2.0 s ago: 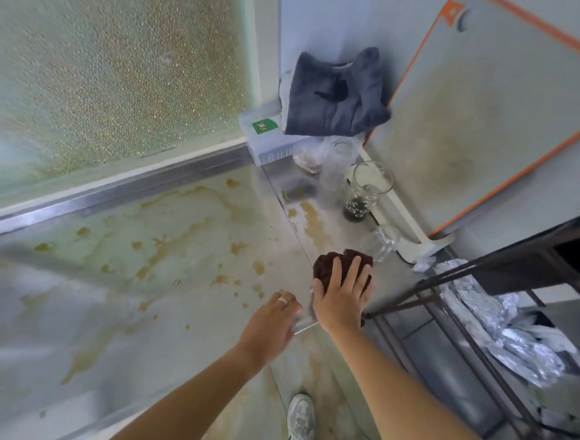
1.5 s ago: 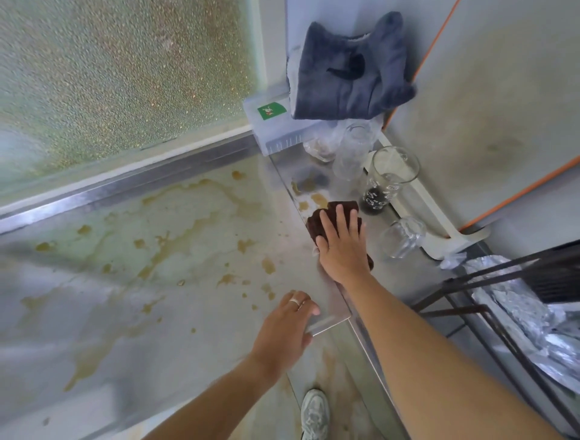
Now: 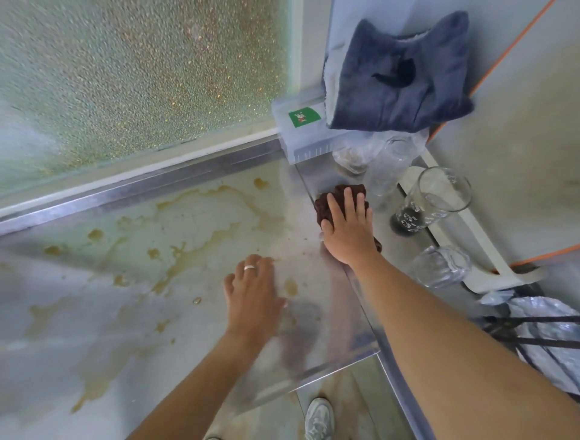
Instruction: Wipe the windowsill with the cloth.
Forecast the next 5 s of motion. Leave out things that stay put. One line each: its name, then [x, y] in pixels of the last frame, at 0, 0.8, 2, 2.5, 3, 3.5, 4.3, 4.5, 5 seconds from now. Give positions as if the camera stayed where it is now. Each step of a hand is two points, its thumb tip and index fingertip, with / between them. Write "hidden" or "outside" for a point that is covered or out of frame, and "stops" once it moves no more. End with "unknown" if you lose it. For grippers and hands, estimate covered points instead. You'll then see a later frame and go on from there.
dark brown cloth: [344, 210] [343, 278] [374, 275] [349, 218] [334, 189] [357, 251] [328, 319] [332, 303] [294, 309]
left hand: [289, 300]/[272, 265] [272, 274]/[240, 261] [325, 263]/[317, 255] [309, 235]/[313, 232] [311, 238]/[313, 227] [291, 284]/[296, 265] [240, 347]/[237, 311] [242, 331]/[233, 295] [222, 324]/[214, 285]
right hand: [327, 221]/[332, 194] [326, 290]/[333, 259] [358, 279]/[372, 254] [335, 225]/[345, 201] [323, 194]/[325, 171] [348, 264]/[346, 236] [316, 343]/[325, 312] [329, 307]/[334, 285] [292, 319]/[296, 291]

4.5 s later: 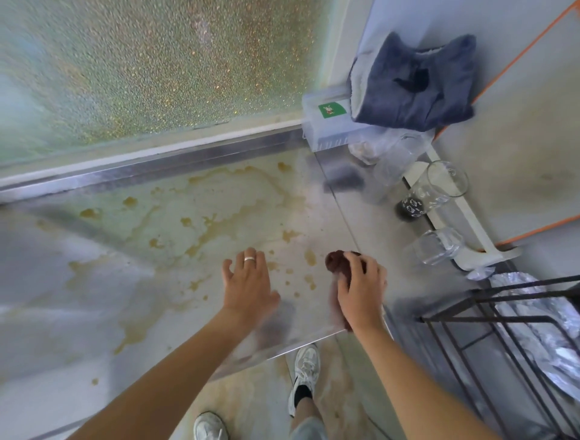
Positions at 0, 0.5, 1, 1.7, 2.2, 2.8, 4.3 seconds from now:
dark brown cloth: [346, 272] [314, 275] [299, 250] [279, 257] [276, 304] [308, 227] [270, 244]
left hand: [270, 291]/[261, 261] [252, 284]/[245, 251] [251, 273]/[245, 242] [245, 292]/[235, 243] [254, 304]/[247, 266] [291, 267]/[295, 248] [260, 277]/[251, 255]
right hand: [344, 276]/[349, 257] [312, 283]/[315, 261] [298, 256]/[294, 231] [274, 268]/[273, 243] [267, 321]/[262, 294] [304, 244]/[305, 219] [263, 265]/[254, 244]

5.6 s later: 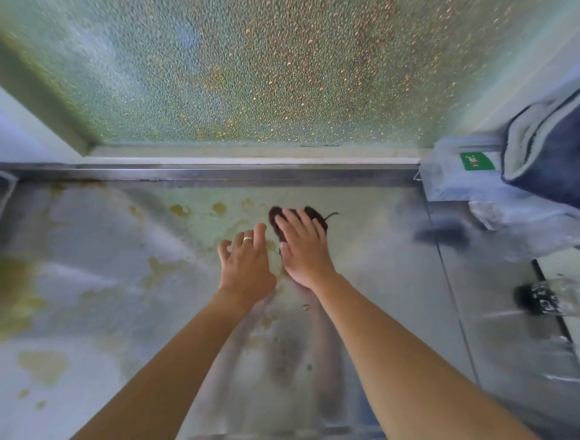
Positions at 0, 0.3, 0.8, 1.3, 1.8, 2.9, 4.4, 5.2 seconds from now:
dark brown cloth: [296, 223] [292, 262] [355, 270] [273, 309] [281, 368] [237, 346] [281, 359] [194, 287]
left hand: [264, 259]/[261, 232] [258, 299]/[258, 263] [241, 334]/[247, 299] [254, 381]/[252, 350] [255, 374]/[254, 356] [161, 390]/[175, 353] [160, 384]/[180, 348] [153, 309]/[163, 295]
right hand: [285, 241]/[279, 216] [284, 284]/[272, 258] [340, 287]/[343, 260] [260, 334]/[255, 303] [283, 364]/[277, 338] [221, 363]/[221, 323] [276, 380]/[286, 345] [180, 300]/[191, 268]

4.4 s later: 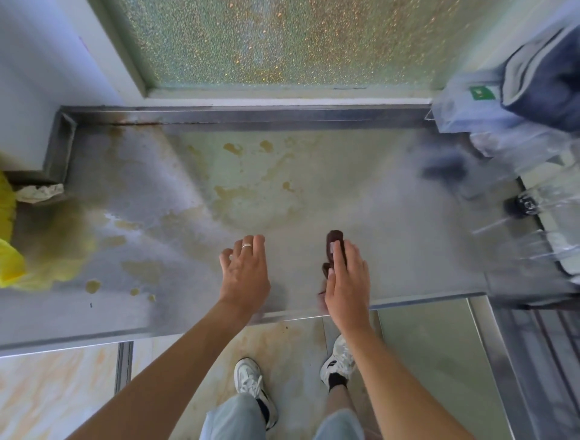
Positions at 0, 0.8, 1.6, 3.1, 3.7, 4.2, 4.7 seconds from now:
dark brown cloth: [337, 255] [259, 206] [326, 156] [300, 143] [255, 130] [324, 133] [300, 131]
left hand: [248, 276]/[259, 250] [237, 217]/[238, 211] [287, 201]/[293, 182] [232, 186]/[236, 163] [225, 173]/[228, 154] [254, 179]/[258, 158] [280, 169]/[285, 153]
right hand: [336, 269]/[339, 246] [251, 215]/[254, 192] [322, 166]/[328, 143] [296, 151]/[299, 130] [254, 140]/[247, 127] [324, 140]/[325, 127] [299, 141]/[295, 127]

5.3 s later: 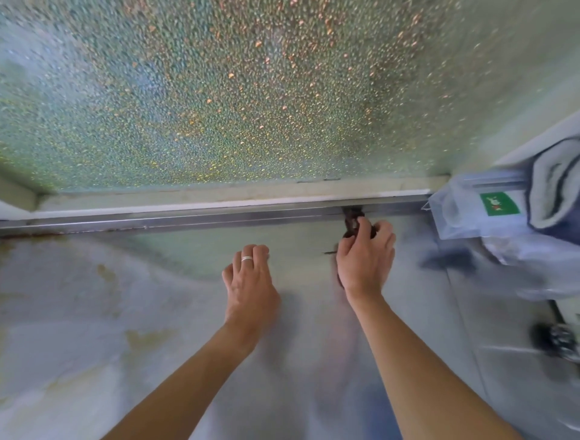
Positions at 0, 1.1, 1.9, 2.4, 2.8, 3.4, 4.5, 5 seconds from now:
dark brown cloth: [361, 232] [339, 227] [342, 226] [224, 235] [149, 244] [176, 262] [90, 334] [120, 380]
left hand: [259, 280]/[267, 257] [269, 281]/[278, 258] [243, 276]/[248, 258] [174, 288]/[177, 267] [112, 306]/[107, 278] [94, 336]/[94, 300] [28, 404]/[37, 365] outside/[27, 406]
right hand: [354, 241]/[362, 227] [333, 239]/[339, 227] [336, 235]/[343, 226] [221, 247]/[226, 239] [146, 260]/[151, 244] [174, 266]/[179, 244] [90, 352]/[89, 322] [111, 406]/[124, 369]

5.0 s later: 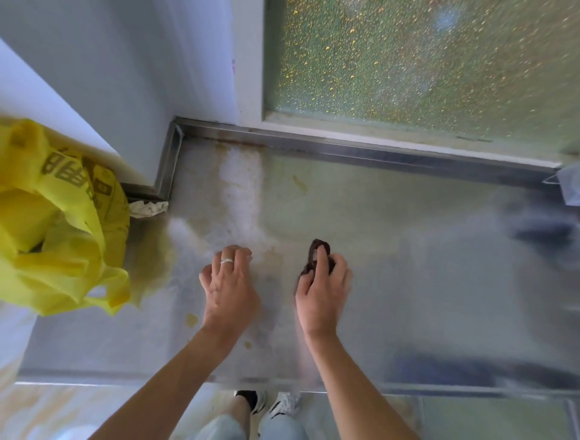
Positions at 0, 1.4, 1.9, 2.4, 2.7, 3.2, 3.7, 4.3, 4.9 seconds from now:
dark brown cloth: [319, 259] [247, 256] [234, 276] [245, 313] [190, 301] [161, 269] [201, 208] [253, 192] [317, 183]
left hand: [239, 289]/[250, 264] [205, 290]/[218, 270] [151, 300]/[153, 276] [145, 301]/[150, 282] [131, 305]/[137, 281] [136, 292]/[140, 268] [158, 283]/[165, 247] [228, 253]/[234, 222] [236, 274]/[207, 206]
right hand: [314, 276]/[321, 253] [248, 272]/[250, 245] [234, 294]/[239, 267] [242, 333]/[255, 307] [184, 320]/[197, 293] [154, 285]/[160, 262] [203, 222]/[203, 198] [254, 204]/[253, 186] [314, 194]/[322, 178]

